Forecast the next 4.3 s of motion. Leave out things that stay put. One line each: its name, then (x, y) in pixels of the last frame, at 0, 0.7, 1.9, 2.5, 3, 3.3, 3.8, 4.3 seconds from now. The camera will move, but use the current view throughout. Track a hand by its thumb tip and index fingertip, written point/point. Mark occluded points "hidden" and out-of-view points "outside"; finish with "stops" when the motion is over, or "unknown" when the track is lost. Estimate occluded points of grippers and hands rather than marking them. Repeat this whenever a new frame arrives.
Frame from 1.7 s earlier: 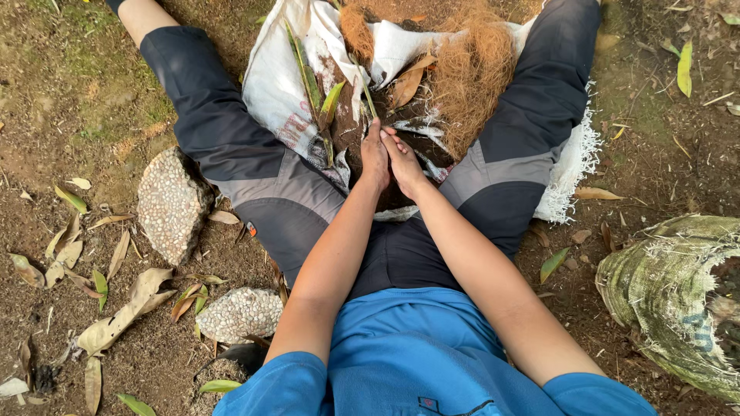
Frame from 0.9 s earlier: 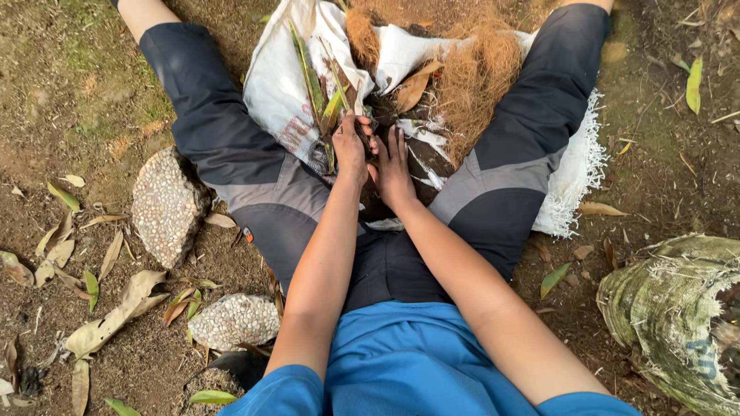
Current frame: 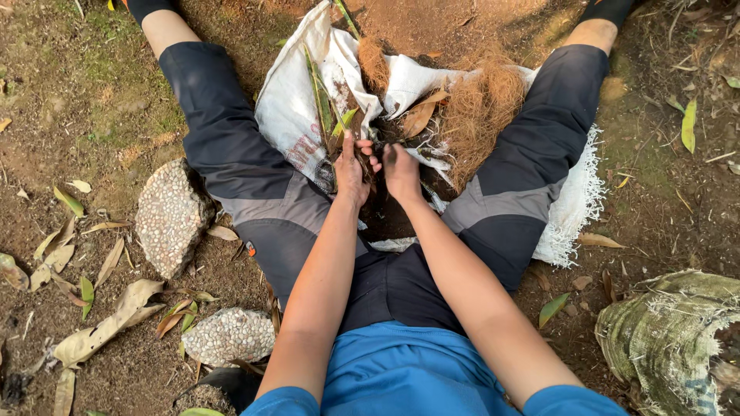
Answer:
snake plant cutting with soil root ball: (354, 136) (364, 145) (370, 148) (358, 145) (354, 139) (367, 140) stops
left hand: (347, 132)/(368, 144) (366, 144)/(390, 147) (378, 149)/(387, 152) (365, 143)/(377, 143) (358, 135)/(376, 141) (375, 138)/(396, 143) (360, 139)/(391, 156) (358, 141)/(390, 154)
right hand: (387, 150)/(388, 153) (399, 136)/(391, 143) (394, 136)/(392, 136) (386, 162)/(388, 154) (390, 147)/(393, 140) (388, 146)/(386, 150) (377, 154)/(374, 156) (376, 154)/(372, 156)

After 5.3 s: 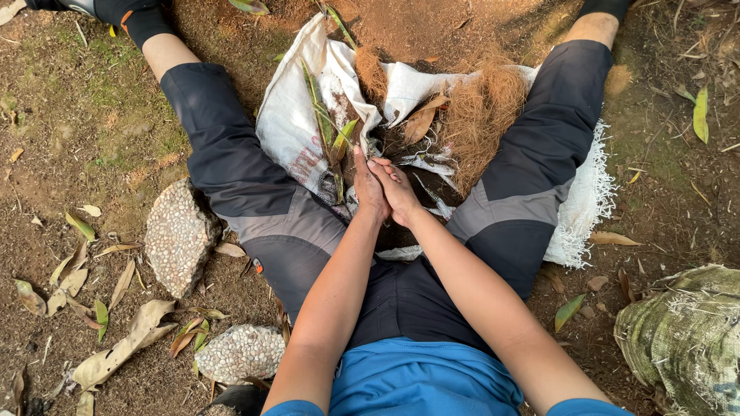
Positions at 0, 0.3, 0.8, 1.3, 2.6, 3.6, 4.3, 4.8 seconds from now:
left hand: (353, 150)/(384, 164) (354, 151)/(385, 165) (359, 152)/(394, 168) (354, 151)/(387, 169) (368, 152)/(397, 153) (362, 152)/(387, 171) stops

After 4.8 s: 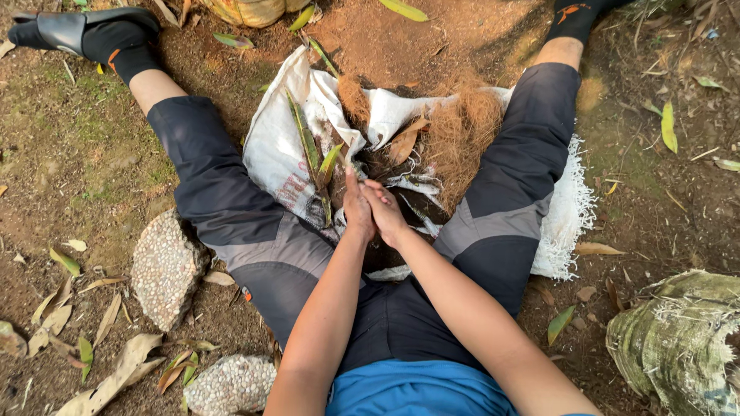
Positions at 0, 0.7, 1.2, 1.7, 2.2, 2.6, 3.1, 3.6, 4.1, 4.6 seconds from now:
snake plant cutting with soil root ball: (350, 172) (360, 168) (360, 166) (366, 168) (368, 169) (361, 168) (353, 155) (353, 144) stops
left hand: (345, 169)/(375, 187) (356, 166)/(383, 173) (357, 164)/(381, 177) (364, 166)/(385, 176) (367, 168)/(384, 174) (358, 168)/(377, 177) (351, 154)/(369, 160) (349, 140)/(366, 143) stops
right hand: (365, 187)/(361, 182) (372, 177)/(372, 179) (371, 178)/(367, 175) (378, 175)/(370, 173) (378, 175)/(371, 173) (404, 164)/(390, 166) (376, 194)/(401, 167) (362, 222)/(387, 182) (361, 207)/(373, 178) (351, 222)/(361, 185)

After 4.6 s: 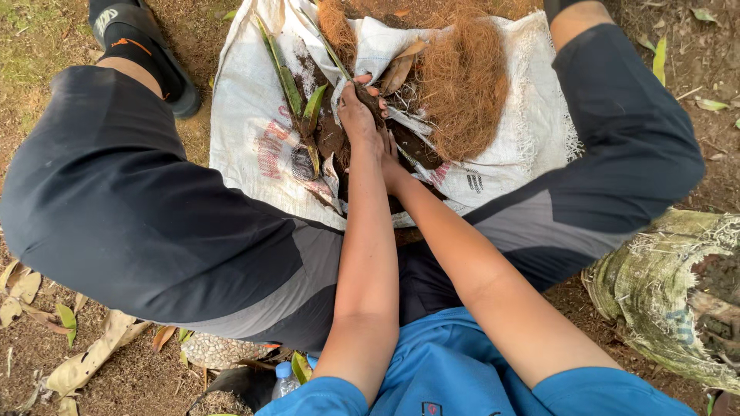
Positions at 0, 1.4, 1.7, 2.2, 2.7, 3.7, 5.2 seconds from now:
left hand: (350, 83)/(370, 80) (353, 78)/(376, 80) (358, 77)/(383, 80) (341, 79)/(361, 76) (344, 74)/(355, 64) (356, 78)/(370, 75) (362, 91)/(370, 81)
right hand: (352, 174)/(360, 133) (350, 175)/(356, 149) (349, 173)/(354, 150) (348, 168)/(351, 150) (352, 166)/(353, 153) (422, 39)/(431, 27) (377, 102)/(362, 86)

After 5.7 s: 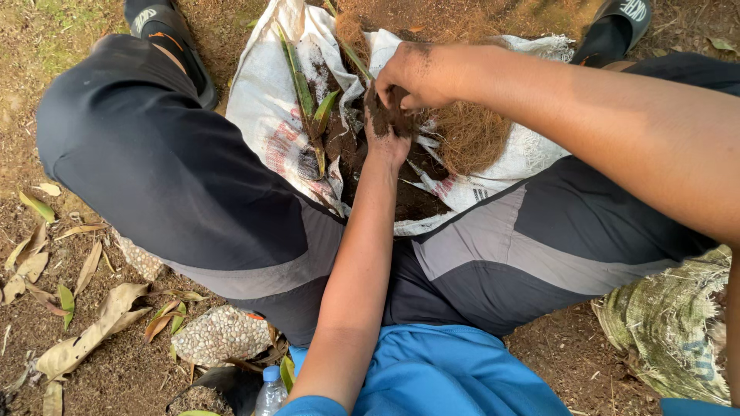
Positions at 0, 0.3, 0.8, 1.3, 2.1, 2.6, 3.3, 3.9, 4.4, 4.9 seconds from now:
snake plant cutting with soil root ball: (373, 86) (375, 91) (370, 87) (360, 86) (354, 97) (352, 92) (360, 78) (357, 87) (378, 92) (406, 100)
left hand: (373, 86)/(390, 80) (378, 85)/(394, 80) (372, 77)/(393, 91) (356, 82)/(378, 86) (338, 82)/(369, 95) (333, 86)/(365, 90) (358, 76)/(379, 76) (356, 82)/(379, 75) (384, 96)/(384, 98) (422, 98)/(381, 91)
right hand: (408, 113)/(393, 104) (405, 104)/(391, 100) (394, 108)/(400, 87) (365, 93)/(386, 83) (361, 99)/(365, 100) (354, 94)/(362, 97) (370, 72)/(360, 64) (383, 54)/(366, 62) (403, 85)/(373, 84) (419, 94)/(386, 92)

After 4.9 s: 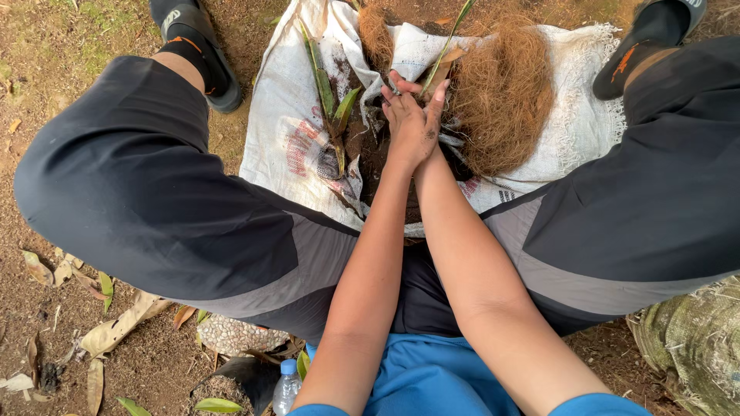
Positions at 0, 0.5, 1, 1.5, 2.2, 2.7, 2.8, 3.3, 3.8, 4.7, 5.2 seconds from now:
snake plant cutting with soil root ball: (423, 95) (439, 91) (444, 90) (448, 90) (460, 86) (450, 91) (452, 89) (452, 92) (444, 85) (455, 90) (456, 85)
left hand: (440, 94)/(398, 85) (448, 100)/(399, 76) (440, 103)/(395, 80) (445, 120)/(417, 103) (423, 165)/(378, 135) (415, 159)/(379, 132) (414, 164)/(386, 136) (414, 150)/(382, 124) (409, 150)/(390, 130) (430, 153)/(407, 132) (445, 158)/(407, 133)
right hand: (437, 89)/(403, 87) (449, 92)/(412, 80) (451, 89)/(426, 95) (456, 87)/(430, 101) (473, 75)/(448, 100) (459, 80)/(441, 103) (460, 79)/(442, 104) (461, 81)/(443, 106) (447, 74)/(437, 103) (461, 80)/(448, 107) (459, 76)/(447, 101)

